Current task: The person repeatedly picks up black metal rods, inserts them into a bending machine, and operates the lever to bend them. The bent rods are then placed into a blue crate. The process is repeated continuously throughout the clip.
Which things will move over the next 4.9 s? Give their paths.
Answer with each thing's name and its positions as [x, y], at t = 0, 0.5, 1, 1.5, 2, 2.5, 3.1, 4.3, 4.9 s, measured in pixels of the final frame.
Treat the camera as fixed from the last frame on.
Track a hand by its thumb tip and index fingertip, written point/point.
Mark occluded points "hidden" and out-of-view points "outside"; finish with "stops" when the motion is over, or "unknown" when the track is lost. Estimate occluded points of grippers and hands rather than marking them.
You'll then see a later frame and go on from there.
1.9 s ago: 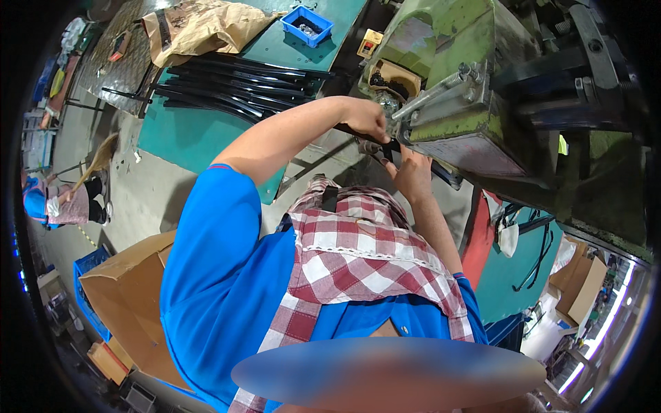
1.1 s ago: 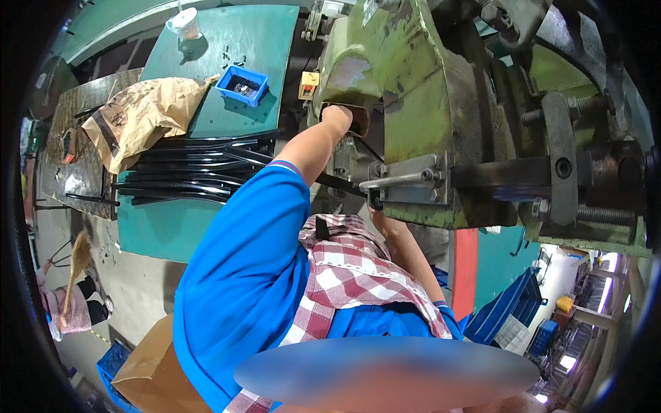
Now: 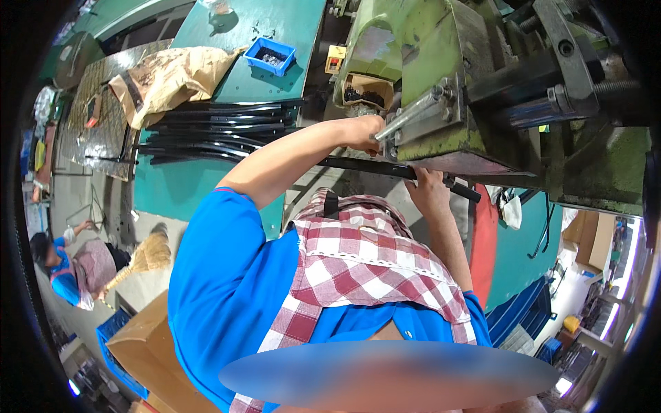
black metal tube frame with cross rod: [377, 167] [355, 164] [358, 148] [376, 155] [377, 153] [370, 153] [380, 157] [396, 147] [387, 196]
left hand: [381, 144]/[382, 143] [363, 145]/[357, 138] [366, 145]/[357, 147] [377, 153]/[372, 144] [375, 155]/[359, 150] [371, 155]/[362, 161] [374, 171]/[369, 164] [366, 167]/[360, 169] [336, 191]/[326, 196]
right hand: [407, 182]/[414, 165] [390, 171]/[393, 150] [365, 153]/[375, 132] [379, 158]/[386, 141] [377, 160]/[384, 145] [376, 161]/[382, 146] [392, 166]/[400, 153] [441, 190]/[431, 195] [466, 241]/[460, 225]

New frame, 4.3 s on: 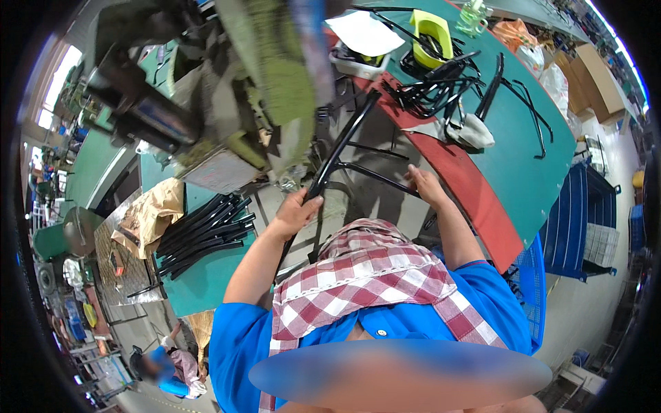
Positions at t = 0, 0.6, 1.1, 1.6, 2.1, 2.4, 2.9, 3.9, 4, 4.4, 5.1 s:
black metal tube frame with cross rod: [339, 163] [359, 208] [337, 223] [352, 226] [342, 221] [339, 220] [320, 225] [304, 225] [304, 226] [300, 221] [317, 233]
left hand: [320, 199]/[318, 204] [327, 230]/[323, 238] [276, 216]/[274, 212] [250, 150]/[252, 146] [258, 144]/[259, 144] [276, 141]/[277, 142] [289, 144]/[290, 141] [292, 154]/[291, 151] [297, 175]/[296, 174] [287, 181]/[286, 176] [286, 189]/[280, 188]
right hand: [408, 168]/[407, 177] [441, 204]/[424, 193] [360, 221]/[357, 210] [336, 245]/[340, 237] [338, 237]/[343, 231] [356, 235]/[360, 229] [349, 236]/[354, 229] [338, 241]/[343, 234] [337, 240]/[341, 233] [331, 234]/[330, 228] [343, 238]/[343, 232]

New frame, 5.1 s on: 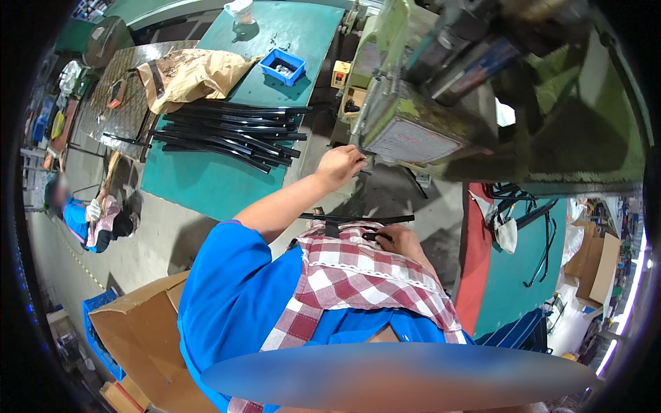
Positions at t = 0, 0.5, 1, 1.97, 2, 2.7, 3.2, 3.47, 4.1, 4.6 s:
black metal tube frame with cross rod: [357, 219] [383, 218] [389, 236] [415, 195] [418, 191] [404, 178] [402, 176] [401, 177] [414, 196] [385, 220]
left hand: [364, 165]/[358, 161] [331, 186]/[332, 178] [348, 218]/[349, 211] [360, 230]/[347, 224] [359, 236]/[345, 229] [347, 248]/[335, 240] [352, 237]/[344, 231] [348, 239]/[342, 231] [338, 239]/[331, 231] [293, 274]/[290, 269]
right hand: [378, 239]/[378, 233] [380, 228]/[383, 223] [384, 248]/[387, 239] [419, 220]/[416, 214] [423, 222]/[419, 216] [411, 217]/[403, 217] [404, 219]/[400, 217] [403, 221]/[400, 218] [411, 208]/[411, 205] [382, 224]/[386, 221]

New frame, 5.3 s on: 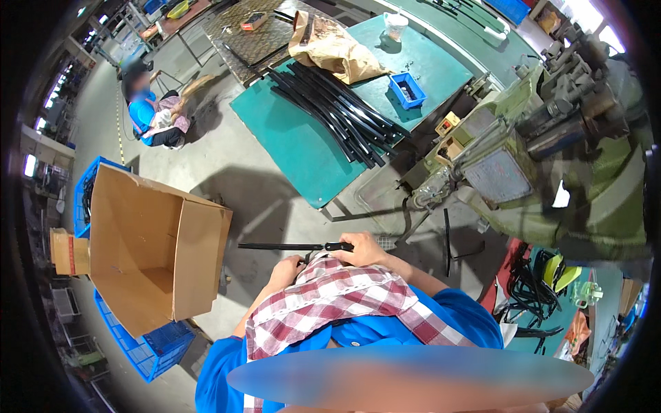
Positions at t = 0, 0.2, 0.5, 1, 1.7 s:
black metal tube frame with cross rod: [313, 247] [312, 220] [301, 189] [291, 152] [345, 171]
left hand: [305, 266]/[302, 261] [301, 250]/[299, 244] [294, 214]/[295, 209] [297, 162]/[299, 150] [284, 132]/[276, 127]
right hand: [334, 256]/[342, 248] [334, 224]/[345, 221] [339, 168]/[345, 179] [339, 149]/[342, 161] [362, 167]/[361, 169]

